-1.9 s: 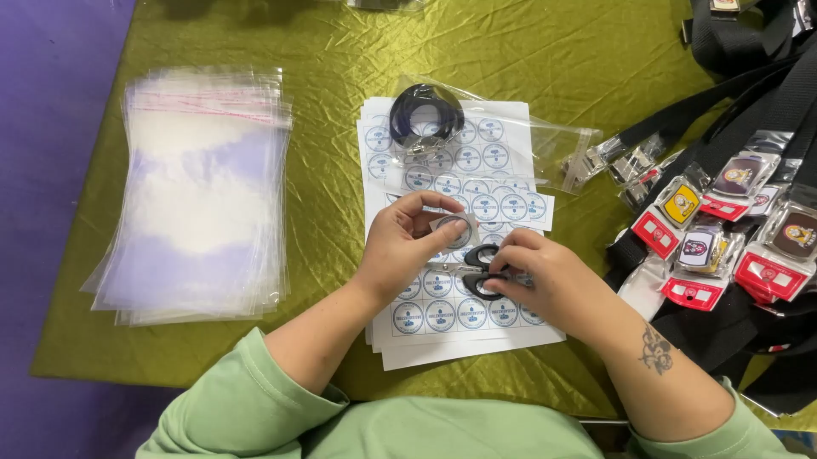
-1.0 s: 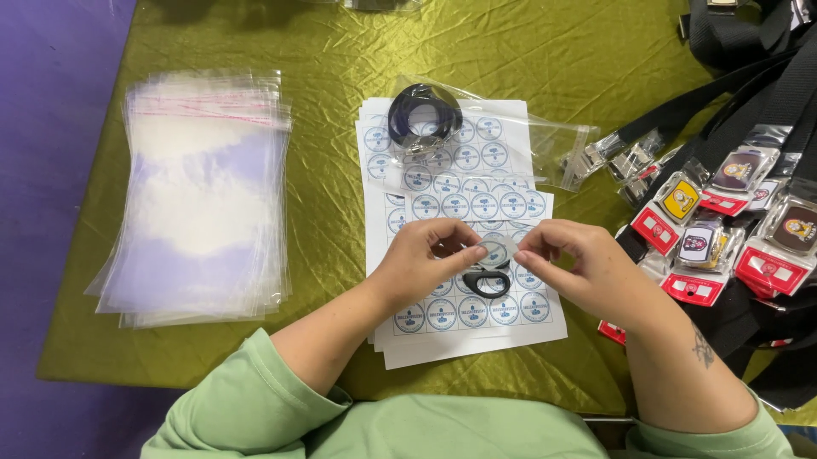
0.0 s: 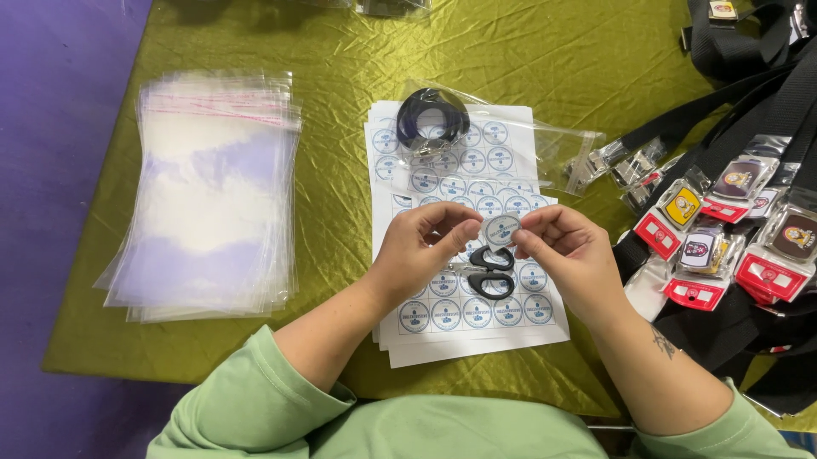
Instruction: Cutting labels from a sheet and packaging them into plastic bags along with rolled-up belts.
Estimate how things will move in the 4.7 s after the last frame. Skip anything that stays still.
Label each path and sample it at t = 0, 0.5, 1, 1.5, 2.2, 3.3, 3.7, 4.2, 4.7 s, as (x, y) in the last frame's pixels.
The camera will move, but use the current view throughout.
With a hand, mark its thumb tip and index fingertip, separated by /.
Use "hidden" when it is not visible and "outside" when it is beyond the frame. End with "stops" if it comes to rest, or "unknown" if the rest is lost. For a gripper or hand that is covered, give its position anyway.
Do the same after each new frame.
round blue-and-white cut label: (500, 231) (498, 232) (500, 245) (496, 229) (618, 171) (445, 156) (439, 154) (412, 165) (408, 157)
clear bag with rolled black belt: (447, 131) (447, 131) (447, 131) (447, 131) (447, 131) (424, 138) stops
left hand: (479, 226)/(482, 220) (479, 236)/(479, 235) (485, 241)/(485, 237) (478, 227)/(476, 226) (413, 184)/(413, 172) (413, 181)/(380, 128) (425, 187)/(396, 132) (426, 189)/(403, 134) (427, 193)/(404, 137)
right hand: (517, 236)/(518, 223) (516, 235)/(516, 226) (527, 227)/(509, 217) (520, 233)/(515, 233) (640, 172)/(637, 166) (467, 166)/(457, 157) (460, 162)/(452, 153) (433, 172)/(427, 169) (403, 167)/(432, 166)

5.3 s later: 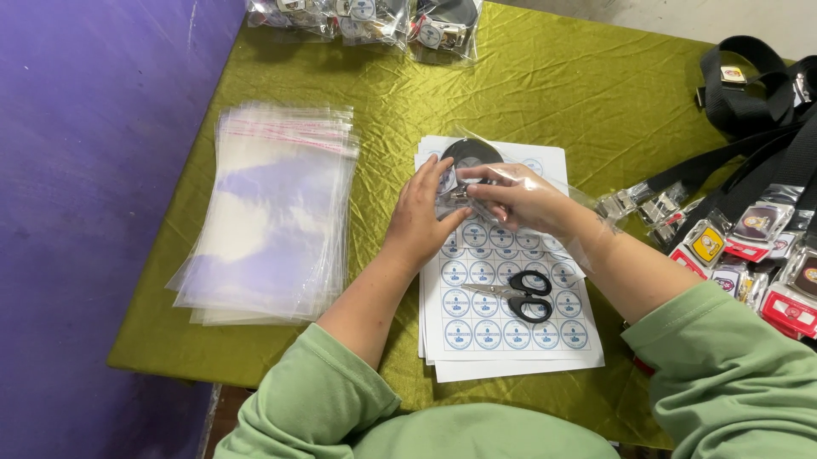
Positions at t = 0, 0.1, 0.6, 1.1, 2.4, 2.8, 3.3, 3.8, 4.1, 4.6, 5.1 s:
round blue-and-white cut label: (460, 185) (459, 185) hidden hidden hidden hidden hidden hidden (516, 244) (507, 219) (505, 215)
clear bag with rolled black belt: (476, 171) (476, 171) (478, 172) (478, 174) (477, 182) (477, 204) (486, 203) (493, 192) (492, 196) (478, 179) (479, 177)
left hand: (470, 212)/(452, 161) (469, 212)/(451, 162) (469, 212)/(453, 161) (458, 202)/(453, 169) (435, 181)/(423, 159) (441, 181)/(429, 187) (440, 179)/(441, 184) (431, 170)/(434, 173) (470, 186)/(465, 176) (448, 171)/(443, 160) (446, 171)/(442, 156)
right hand: (470, 191)/(458, 175) (470, 193)/(457, 180) (471, 194)/(455, 189) (526, 194)/(502, 182) (543, 191)/(546, 172) (530, 198)/(519, 201) (525, 192)/(520, 192) (572, 180)/(564, 185) (569, 182)/(564, 185) (528, 204)/(527, 199) (550, 188)/(538, 178)

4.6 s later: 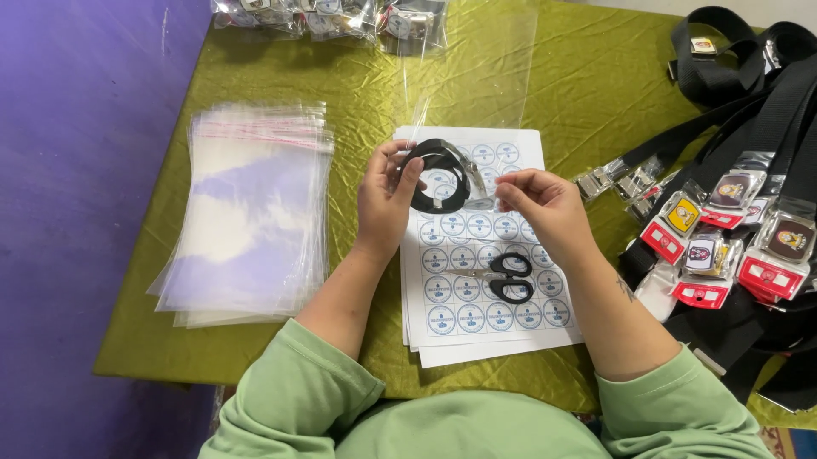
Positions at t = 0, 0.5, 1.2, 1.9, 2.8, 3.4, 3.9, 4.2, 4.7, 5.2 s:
round blue-and-white cut label: (480, 204) (478, 200) (490, 216) (482, 222) (483, 226) (483, 225) (493, 244) (492, 216) (470, 227) (456, 213)
clear bag with rolled black belt: (448, 166) (449, 164) (465, 175) (463, 179) (463, 184) (462, 193) (461, 207) (471, 176) stops
left hand: (417, 160)/(413, 149) (415, 159)/(411, 145) (416, 158)/(425, 160) (414, 156)/(419, 158) (407, 153)/(398, 147) (409, 154)/(412, 151) (396, 147)/(406, 148) (364, 147)/(454, 154) (438, 174)/(443, 163) (447, 188)/(440, 178)
right hand: (500, 187)/(499, 183) (520, 170)/(508, 161) (526, 167)/(521, 158) (531, 166)/(544, 158) (531, 169)/(535, 157) (528, 171)/(530, 159) (537, 170)/(532, 171) (556, 164)/(553, 163) (514, 178)/(498, 178) (498, 186)/(496, 186)

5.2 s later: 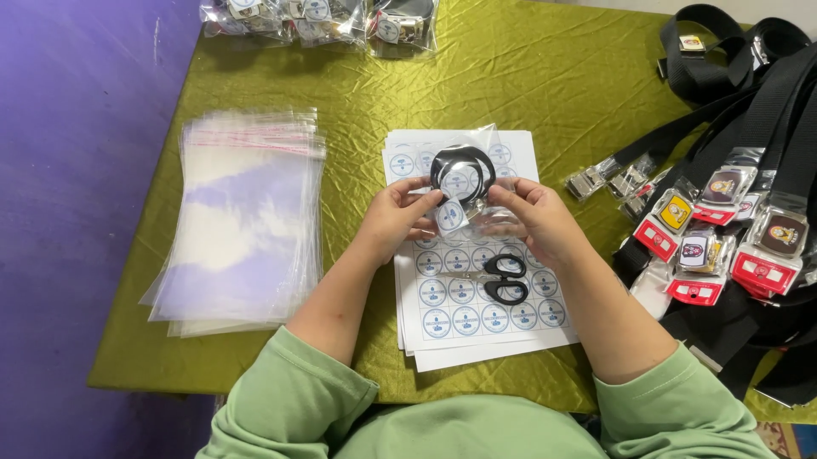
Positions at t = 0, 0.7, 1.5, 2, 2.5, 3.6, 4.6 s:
round blue-and-white cut label: (449, 215) (452, 206) (452, 154) (389, 2) outside outside outside
clear bag with rolled black belt: (463, 184) (473, 175) (471, 112) outside outside (403, 5) (403, 13)
left hand: (440, 191)/(432, 181) (445, 188)/(438, 175) (421, 167)/(430, 160) (427, 170)/(434, 167) (427, 170)/(434, 166) (429, 180)/(433, 175) (419, 168)/(439, 172)
right hand: (490, 189)/(488, 188) (490, 188)/(495, 181) (496, 126)/(498, 126) outside outside outside outside

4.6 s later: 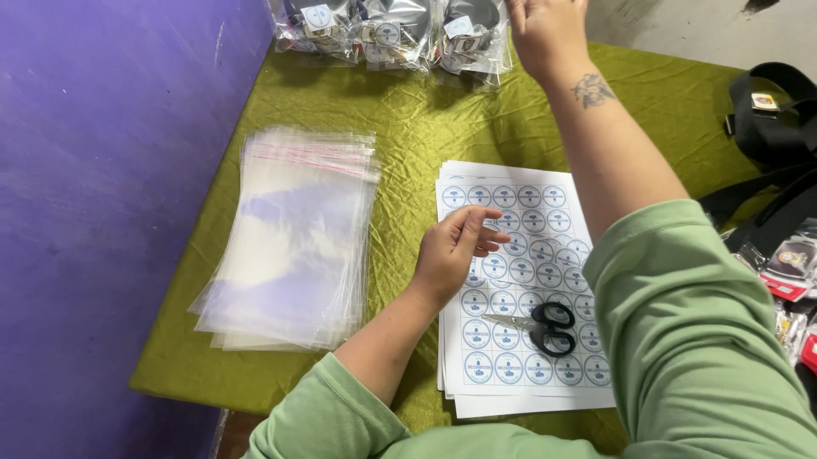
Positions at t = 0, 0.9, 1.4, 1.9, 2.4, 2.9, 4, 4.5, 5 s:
black belt with brown picture buckle: outside outside outside outside outside (810, 287) (677, 264) (669, 261) (674, 266)
left hand: (483, 215)/(500, 219) (465, 237)/(488, 233) (476, 240)/(496, 231) (496, 252)/(506, 237) (495, 253)/(506, 240) (495, 257)/(508, 244) (527, 267)/(522, 236) (510, 261)/(508, 238) (485, 236)/(482, 221)
right hand: outside/(517, 12) (576, 291)/(559, 256) (625, 279)/(621, 245) (734, 263)/(765, 234) outside (794, 247)/(808, 219) (613, 292)/(616, 234) (687, 257)/(693, 210) (678, 284)/(688, 219)

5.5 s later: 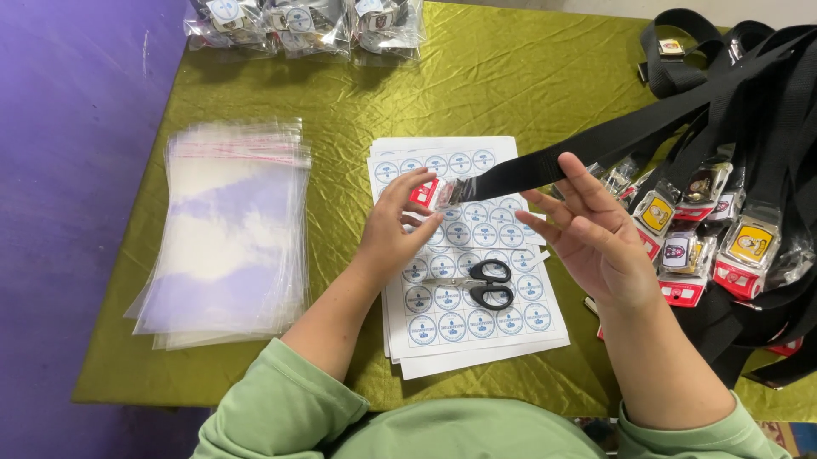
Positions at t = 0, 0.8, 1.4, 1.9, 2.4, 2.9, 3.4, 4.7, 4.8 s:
black belt with brown picture buckle: (523, 173) (511, 190) (511, 204) (506, 216) (504, 232) (511, 223) (496, 209) (457, 262) (457, 263)
left hand: (444, 218)/(437, 178) (418, 201)/(421, 216) (416, 204)/(413, 184) (428, 212)/(432, 195) (468, 248)/(457, 210) (466, 241)/(466, 224) (412, 199)/(407, 228) (463, 242)/(456, 239) (460, 248)/(454, 247)
right hand: (573, 223)/(564, 158) (593, 185)/(589, 160) (608, 175)/(592, 168) (569, 189)/(556, 181) (532, 207)/(531, 201) (501, 236)/(501, 226) (547, 203)/(547, 210) (484, 244)/(484, 242) (487, 240)/(486, 237)

